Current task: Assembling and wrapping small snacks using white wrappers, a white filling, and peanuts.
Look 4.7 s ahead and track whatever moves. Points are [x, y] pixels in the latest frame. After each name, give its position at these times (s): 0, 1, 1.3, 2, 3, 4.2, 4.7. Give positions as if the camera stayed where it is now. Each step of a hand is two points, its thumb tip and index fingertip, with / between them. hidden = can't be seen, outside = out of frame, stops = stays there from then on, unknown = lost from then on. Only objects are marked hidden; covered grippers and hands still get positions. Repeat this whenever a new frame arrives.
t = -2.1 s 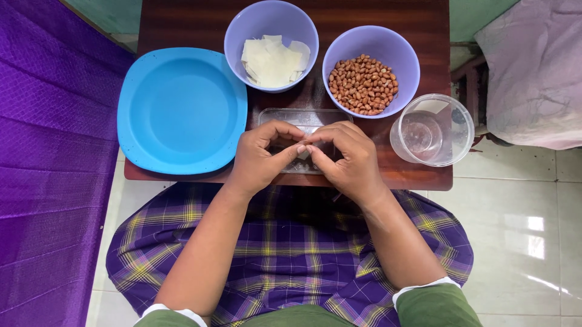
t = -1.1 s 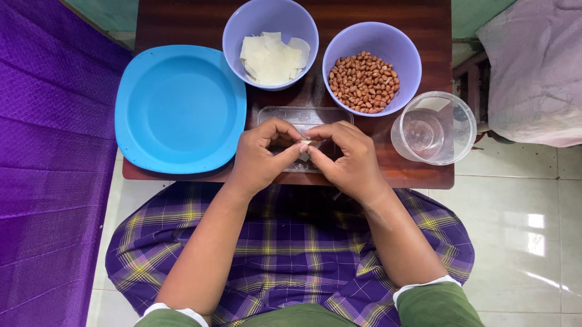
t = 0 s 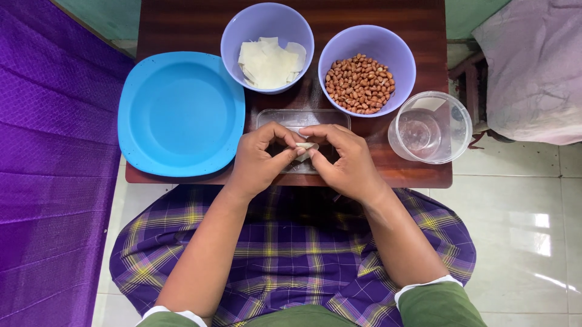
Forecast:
left hand: [304, 149]/[294, 147] [300, 152]/[293, 153] [300, 154]/[295, 155] [304, 152]/[299, 141] [304, 152]/[300, 142] [305, 151]/[295, 143] [294, 152]/[302, 137]

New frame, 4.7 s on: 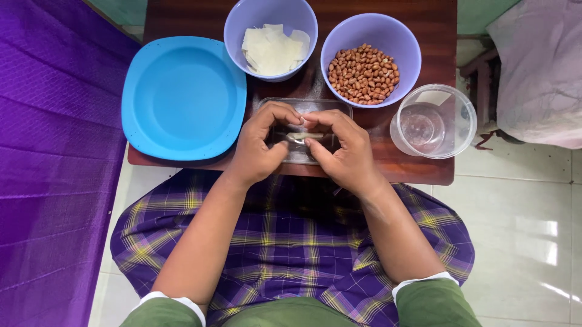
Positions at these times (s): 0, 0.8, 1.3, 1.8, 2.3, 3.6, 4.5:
small white snack wrapper: [305, 136] [341, 155] [352, 168] [380, 192] [393, 175] [289, 239] [234, 193]
left hand: [291, 140]/[299, 125] [340, 165]/[335, 140] [346, 173]/[345, 158] [381, 207]/[380, 190] [389, 179]/[389, 170] [302, 248]/[299, 233] [247, 207]/[246, 189]
right hand: [305, 137]/[306, 118] [341, 157]/[358, 137] [356, 169]/[374, 150] [377, 193]/[391, 183] [395, 177]/[405, 173] [298, 245]/[303, 230] [247, 210]/[258, 195]

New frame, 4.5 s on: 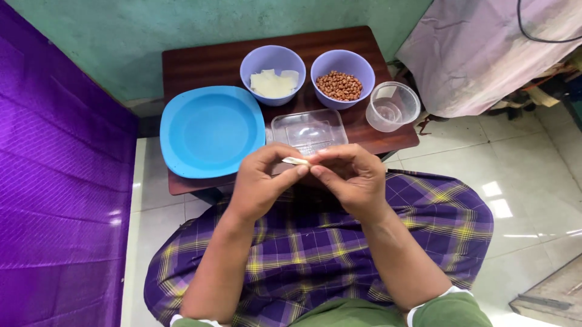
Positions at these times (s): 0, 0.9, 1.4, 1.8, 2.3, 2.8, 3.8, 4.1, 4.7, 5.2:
small white snack wrapper: [296, 162] [263, 148] [273, 153] [275, 155] [279, 156] [286, 153] [284, 151] [286, 157] [286, 162] [273, 156]
left hand: [307, 171]/[303, 158] [268, 149]/[265, 142] [281, 154]/[277, 148] [285, 156]/[280, 150] [292, 162]/[284, 149] [282, 153]/[283, 148] [288, 154]/[277, 142] [291, 161]/[285, 147] [289, 167]/[285, 155] [273, 165]/[266, 143]
right hand: [311, 169]/[318, 153] [277, 151]/[279, 143] [279, 157]/[280, 147] [284, 154]/[285, 148] [290, 157]/[292, 151] [292, 149]/[302, 139] [287, 163]/[290, 143] [291, 168]/[293, 142] [292, 165]/[293, 145] [279, 160]/[280, 144]

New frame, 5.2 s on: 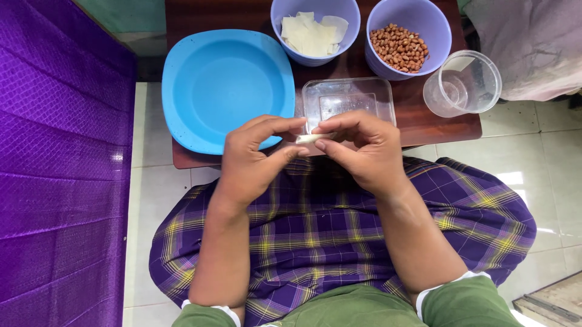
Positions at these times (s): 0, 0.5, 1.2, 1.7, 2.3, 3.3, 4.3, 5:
small white snack wrapper: [312, 138] [260, 119] [243, 133] [244, 134] [251, 138] [252, 132] [250, 126] [234, 116]
left hand: [311, 150]/[306, 121] [228, 133]/[227, 112] [225, 137]/[228, 118] [221, 137]/[233, 120] [229, 145]/[234, 138] [237, 150]/[239, 132] [241, 154]/[241, 122] [314, 146]/[312, 110]
right hand: [318, 142]/[323, 122] [253, 120]/[245, 119] [244, 131]/[237, 135] [245, 135]/[238, 136] [250, 140]/[239, 139] [255, 145]/[248, 137] [263, 151]/[256, 137] [355, 114]/[383, 61]

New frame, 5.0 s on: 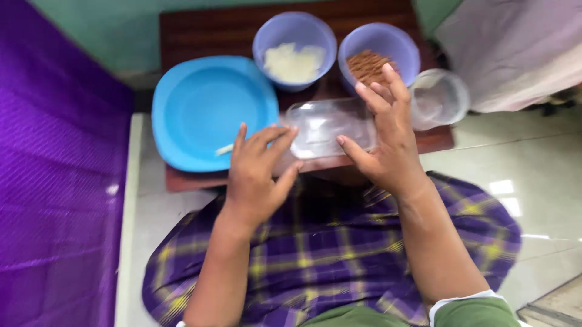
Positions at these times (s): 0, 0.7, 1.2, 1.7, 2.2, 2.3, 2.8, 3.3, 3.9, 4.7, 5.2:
heap of reddish-brown peanuts: [367, 67] [367, 67] hidden hidden hidden hidden [371, 65] [366, 60] [367, 52] [364, 51] [366, 66]
left hand: [303, 165]/[297, 131] [354, 79]/[355, 59] [346, 77]/[347, 60] [307, 121]/[309, 107] [293, 128]/[297, 117] [294, 128]/[298, 118] [353, 70]/[356, 62] [350, 67]/[353, 62] [354, 61]/[359, 55] [356, 57]/[357, 49] [361, 79]/[354, 55]
right hand: [337, 132]/[357, 83] [370, 78]/[368, 60] [374, 83]/[371, 67] [366, 80]/[366, 67] [362, 77]/[364, 67] [364, 76]/[366, 67] [365, 70]/[368, 70] [367, 65]/[366, 62] [364, 55]/[364, 52] [364, 53]/[363, 51] [374, 77]/[373, 57]

